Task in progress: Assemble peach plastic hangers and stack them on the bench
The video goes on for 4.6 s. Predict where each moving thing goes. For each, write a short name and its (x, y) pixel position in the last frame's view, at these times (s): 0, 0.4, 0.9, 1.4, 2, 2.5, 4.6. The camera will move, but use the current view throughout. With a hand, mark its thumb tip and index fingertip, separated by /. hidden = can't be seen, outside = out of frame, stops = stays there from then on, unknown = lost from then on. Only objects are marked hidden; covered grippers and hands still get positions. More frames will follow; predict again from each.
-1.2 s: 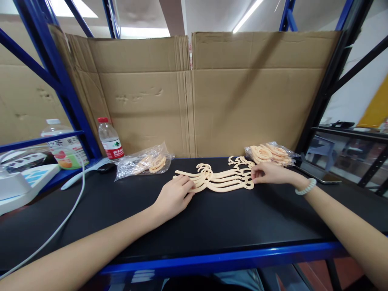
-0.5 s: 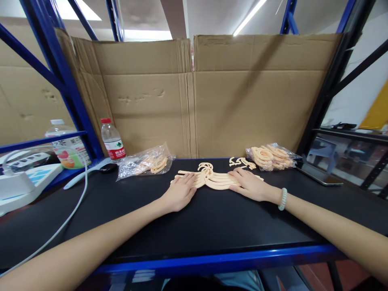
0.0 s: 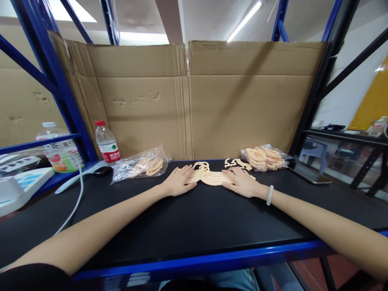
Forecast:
left hand: (196, 183)/(194, 169) (196, 180)/(194, 172) (195, 180)/(192, 170) (189, 188)/(194, 180) (186, 185)/(190, 182) (186, 185)/(189, 184) (187, 183)/(188, 172)
right hand: (223, 184)/(222, 172) (223, 182)/(223, 171) (222, 179)/(221, 169) (224, 177)/(222, 168) (253, 150)/(251, 153) (248, 156)/(246, 158) unknown

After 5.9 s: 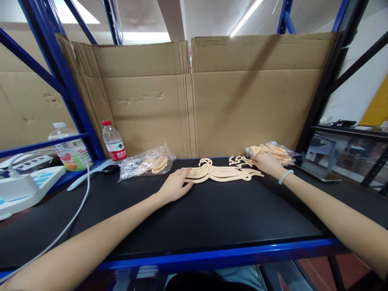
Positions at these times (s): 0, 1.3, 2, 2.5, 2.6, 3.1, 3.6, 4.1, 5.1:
peach plastic hanger: (209, 175) (209, 175) (223, 171) (232, 167) (234, 167) (234, 168) (238, 167) (237, 171) (232, 174)
peach hanger end piece: (250, 162) (178, 162) (176, 175) (173, 173) (175, 172) (177, 169) (177, 167) (183, 172) (176, 175)
left hand: (191, 182)/(193, 170) (196, 170)/(191, 173) (185, 185)/(184, 182) (193, 178)/(190, 179) (193, 179)/(190, 179) (192, 178)/(186, 179) (190, 178)/(189, 178) (193, 186)/(191, 185) (193, 185)/(186, 184)
right hand: (255, 160)/(252, 163) (215, 181)/(219, 182) (225, 179)/(221, 175) (227, 169)/(228, 177) (229, 168)/(230, 177) (231, 170)/(230, 179) (231, 171)/(227, 177) (231, 175)/(231, 183) (227, 177)/(224, 182)

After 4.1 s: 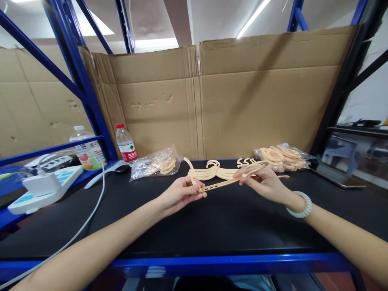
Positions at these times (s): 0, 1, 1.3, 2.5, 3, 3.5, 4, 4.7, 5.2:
peach plastic hanger: (247, 173) (242, 176) (241, 173) (231, 183) (223, 181) (223, 181) (224, 179) stops
peach hanger end piece: (192, 173) (185, 176) (181, 178) (183, 191) (177, 193) (179, 193) (184, 192) stops
left hand: (202, 187)/(200, 186) (203, 187)/(195, 185) (202, 185)/(195, 185) (216, 218)/(222, 198) (212, 211)/(215, 194) (185, 174)/(190, 172) (186, 193)/(186, 191) (184, 185)/(184, 186) (185, 182)/(186, 183)
right hand: (241, 177)/(241, 186) (237, 180)/(234, 185) (236, 175)/(232, 176) (230, 183)/(228, 169) (238, 169)/(234, 164) (268, 151)/(264, 149) (274, 186)/(275, 184) (277, 183)/(277, 183) (256, 164)/(251, 165)

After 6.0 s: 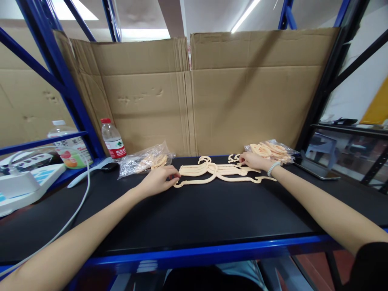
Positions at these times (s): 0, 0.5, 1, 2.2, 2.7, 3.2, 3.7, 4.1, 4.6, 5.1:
peach plastic hanger: (207, 171) (207, 171) (207, 171) (207, 171) (207, 171) (207, 171) (208, 170) (207, 167) (212, 144) (221, 152)
peach hanger end piece: hidden (246, 159) (249, 159) (204, 167) (201, 183) (185, 169) (167, 165) (166, 162) (165, 156) (165, 158)
left hand: (179, 179)/(180, 179) (179, 179)/(181, 180) (181, 180)/(181, 181) (194, 182)/(197, 170) (199, 187)/(202, 183) (194, 174)/(193, 176) (185, 166)/(183, 170) (183, 166)/(179, 168) (182, 166)/(180, 166) (181, 167)/(177, 169)
right hand: (242, 163)/(241, 164) (247, 159)/(244, 161) (249, 159)/(250, 161) (212, 167)/(211, 167) (201, 184)/(200, 181) (200, 187)/(201, 194) (229, 169)/(228, 171) (226, 170)/(227, 171) (232, 153)/(231, 153) (235, 159)/(236, 159)

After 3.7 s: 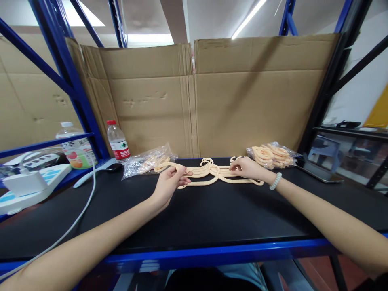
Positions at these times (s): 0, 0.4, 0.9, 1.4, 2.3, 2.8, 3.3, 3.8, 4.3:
peach plastic hanger: (210, 171) (209, 169) (214, 146) (223, 153) (222, 157) (217, 159) (211, 148) (213, 155) (215, 181)
peach hanger end piece: (170, 166) (169, 163) (168, 157) (169, 159) (171, 160) (167, 161) (165, 167) (163, 184) (162, 188)
left hand: (188, 167)/(186, 171) (186, 167)/(182, 169) (185, 167)/(183, 167) (185, 168)/(180, 170) (185, 172)/(180, 172) (182, 175)/(177, 171) (178, 170)/(172, 169) (184, 184)/(191, 187) (194, 198)/(197, 195)
right hand: (231, 171)/(230, 172) (228, 172)/(229, 172) (234, 154)/(233, 154) (237, 160)/(238, 160) (236, 163)/(237, 162) (235, 165)/(235, 165) (233, 162)/(230, 163) (233, 168)/(233, 168) (240, 190)/(240, 190)

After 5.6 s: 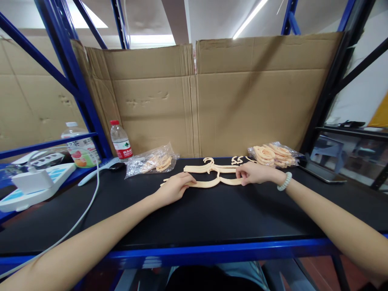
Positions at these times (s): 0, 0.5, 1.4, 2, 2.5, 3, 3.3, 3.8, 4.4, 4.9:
peach hanger end piece: hidden hidden hidden hidden hidden hidden (252, 158) (222, 155) (196, 173) (186, 168)
left hand: (188, 186)/(197, 186) (188, 182)/(197, 182) (189, 182)/(196, 180) (189, 184)/(197, 181) (189, 184)/(197, 181) (189, 184)/(197, 181) (189, 184)/(197, 181) (201, 182)/(204, 176) (201, 177)/(196, 178) (194, 171)/(189, 174)
right hand: (245, 184)/(241, 182) (243, 181)/(240, 179) (253, 159)/(248, 161) (255, 156)/(254, 158) (256, 158)/(255, 160) (255, 158)/(254, 159) (255, 157)/(253, 159) (227, 158)/(226, 163) (223, 166)/(222, 167) (227, 169)/(228, 170)

